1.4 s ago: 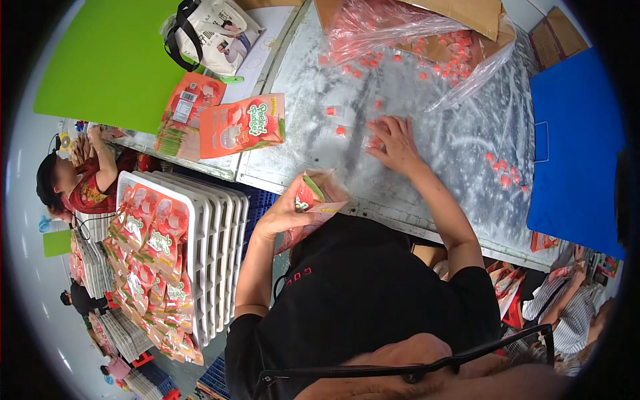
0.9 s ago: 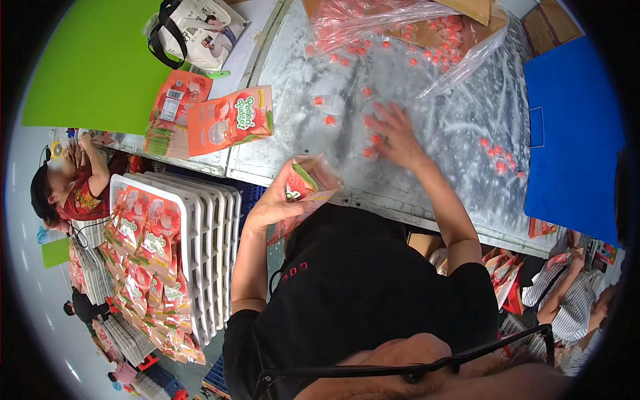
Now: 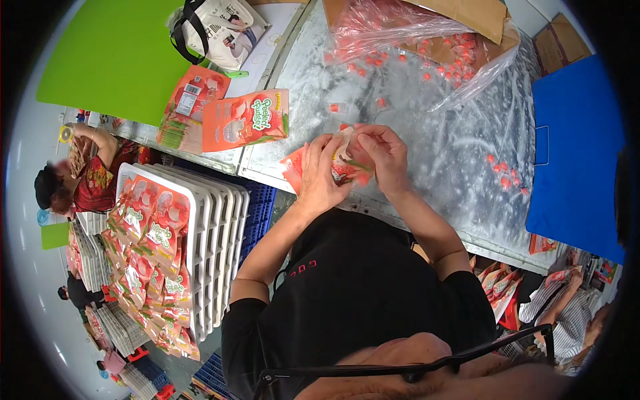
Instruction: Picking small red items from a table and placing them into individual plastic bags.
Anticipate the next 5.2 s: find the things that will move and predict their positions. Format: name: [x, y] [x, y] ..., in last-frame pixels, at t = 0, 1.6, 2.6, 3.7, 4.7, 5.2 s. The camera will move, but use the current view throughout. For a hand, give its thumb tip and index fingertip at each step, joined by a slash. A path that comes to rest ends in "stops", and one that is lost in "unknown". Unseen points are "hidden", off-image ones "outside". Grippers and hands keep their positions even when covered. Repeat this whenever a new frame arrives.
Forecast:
red printed candy pouch: [335, 163] [300, 154] [288, 169] [296, 164] [306, 164] [331, 163]
handful of red wrapped candies: hidden hidden hidden [393, 141] [378, 154] [402, 129]
left hand: [348, 181]/[341, 136] [311, 172]/[286, 133] [299, 185]/[271, 150] [309, 180]/[283, 142] [313, 181]/[294, 143] [333, 180]/[322, 140]
right hand: [364, 136]/[361, 131] [350, 75]/[355, 63] [385, 145]/[384, 128] [401, 150]/[402, 129] [374, 160]/[373, 148] [402, 110]/[401, 117]

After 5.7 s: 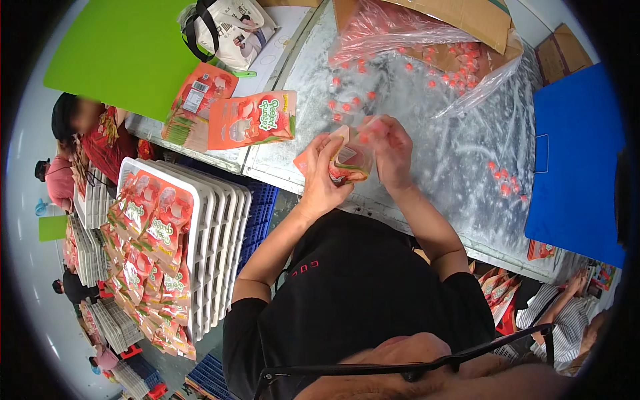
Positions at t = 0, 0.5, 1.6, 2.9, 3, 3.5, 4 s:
red printed candy pouch: [343, 160] [329, 161] [292, 163] [350, 138] [352, 137] [343, 142] [335, 171]
handful of red wrapped candies: [347, 106] [347, 106] [350, 112] [370, 126] [372, 128] hidden hidden
left hand: [348, 180]/[340, 139] [334, 179]/[319, 140] [304, 177]/[279, 144] [361, 158]/[340, 116] [363, 157]/[338, 114] [346, 172]/[308, 112] [350, 181]/[351, 162]
right hand: [370, 135]/[369, 124] [364, 132]/[356, 120] [354, 127]/[358, 96] [377, 106]/[366, 101] [378, 105]/[367, 98] [370, 165]/[370, 154] [360, 183]/[363, 181]

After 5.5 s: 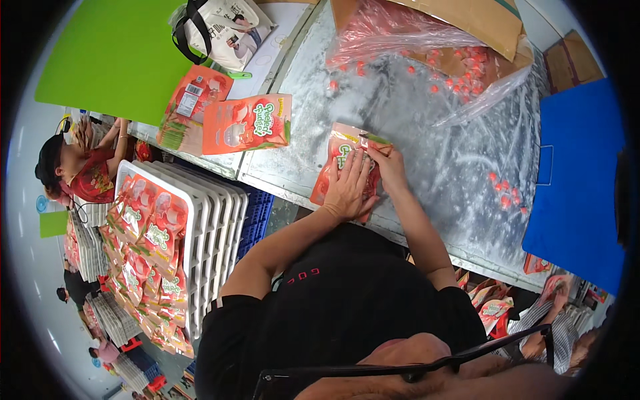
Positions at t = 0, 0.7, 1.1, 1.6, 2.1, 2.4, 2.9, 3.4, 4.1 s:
red printed candy pouch: [350, 170] [347, 173] [321, 171] [134, 233] hidden hidden hidden hidden hidden
left hand: [376, 198]/[366, 159] [336, 145]/[342, 146] [293, 148]/[302, 145] [139, 231]/[127, 239] [154, 185]/[144, 185] [147, 207]/[136, 206] [160, 146]/[161, 140] [268, 22]/[298, 35] [305, 2]/[327, 23]
right hand: [370, 148]/[366, 143] [366, 151]/[360, 148] [341, 139]/[334, 132] [363, 133]/[357, 131] [347, 144]/[344, 146] [350, 142]/[348, 142] [444, 49]/[451, 44] [423, 28]/[431, 26] [439, 40]/[446, 38]

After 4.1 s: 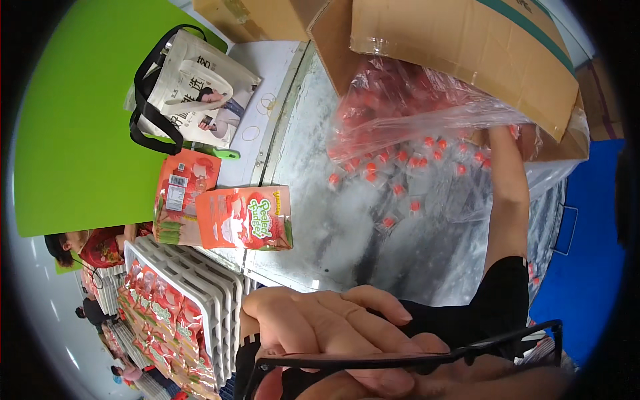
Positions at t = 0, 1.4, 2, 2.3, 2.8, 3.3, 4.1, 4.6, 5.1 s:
red printed candy pouch: [245, 218] [245, 214] [275, 238] [297, 261] [331, 309] [318, 317] [307, 305] [300, 304] [298, 307]
left hand: [256, 398]/[299, 360] [293, 215]/[278, 208] [299, 239]/[300, 236] [316, 261]/[316, 264] [339, 307]/[334, 293] [325, 326]/[335, 288] [309, 319]/[303, 285] [300, 319]/[296, 286] [303, 321]/[294, 288]
right hand: [462, 75]/[470, 70] [367, 231]/[367, 205] [328, 267]/[317, 257] [331, 293]/[329, 286] [328, 323]/[325, 312] [347, 317]/[348, 300] [419, 247]/[423, 224] [400, 275]/[416, 249] [358, 268]/[362, 245]

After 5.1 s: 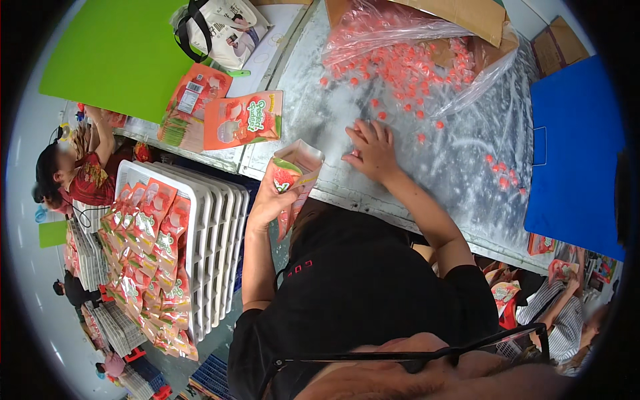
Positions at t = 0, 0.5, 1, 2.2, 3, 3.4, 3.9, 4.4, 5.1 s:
red printed candy pouch: [293, 180] [311, 169] [327, 154] [307, 165] [291, 162] [286, 160] [290, 161] [319, 151] [326, 146]
handful of red wrapped candies: [364, 148] [362, 145] [346, 139] hidden hidden hidden hidden hidden hidden
handful of red wrapped candies: hidden hidden hidden [381, 140] [362, 148] [346, 144] [342, 149] [348, 118] hidden
left hand: [297, 193]/[291, 153] [324, 186]/[318, 141] [341, 175]/[327, 129] [316, 179]/[295, 139] [303, 175]/[279, 141] [298, 174]/[273, 140] [298, 175]/[275, 138] [329, 171]/[315, 128] [329, 165]/[315, 124]
right hand: [348, 159]/[351, 133] [352, 147]/[352, 143] [346, 135]/[339, 128] [389, 134]/[396, 117] [359, 158]/[357, 130] [335, 159]/[333, 142] [332, 150]/[333, 144] [336, 116]/[335, 108] [360, 112]/[362, 91]

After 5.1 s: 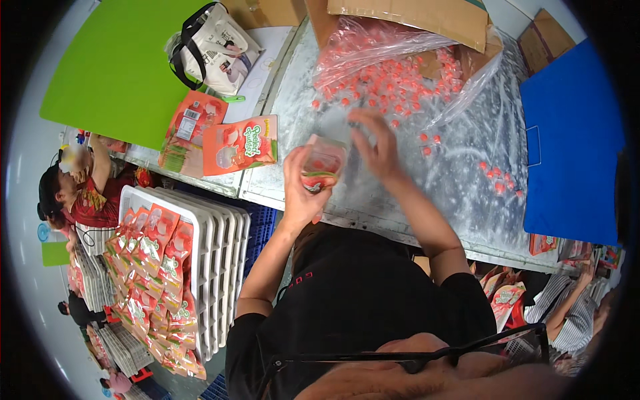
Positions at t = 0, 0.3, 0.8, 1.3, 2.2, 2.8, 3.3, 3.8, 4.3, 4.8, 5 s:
red printed candy pouch: [322, 167] [307, 172] [295, 179] [296, 179] [317, 182] [333, 172] [318, 169] [322, 186] [318, 186] [325, 191] [328, 189]
handful of red wrapped candies: hidden [384, 130] [381, 158] [381, 158] [369, 159] [345, 159] hidden hidden hidden hidden hidden
left hand: [326, 186]/[311, 147] [317, 188]/[296, 151] [307, 193]/[285, 164] [309, 193]/[286, 163] [328, 197]/[306, 159] [348, 189]/[319, 147] [349, 196]/[291, 159] [336, 205]/[318, 163] [336, 202]/[325, 191] [324, 190]/[321, 178] [321, 183]/[321, 174]
right hand: [353, 132]/[355, 112] [374, 136]/[377, 118] [419, 152]/[417, 138] [397, 165]/[403, 146] [360, 158]/[362, 153] [352, 145]/[344, 149] [342, 190]/[340, 175] [339, 200]/[336, 192] [332, 207]/[336, 201] [337, 170]/[332, 154] [346, 169]/[342, 164]

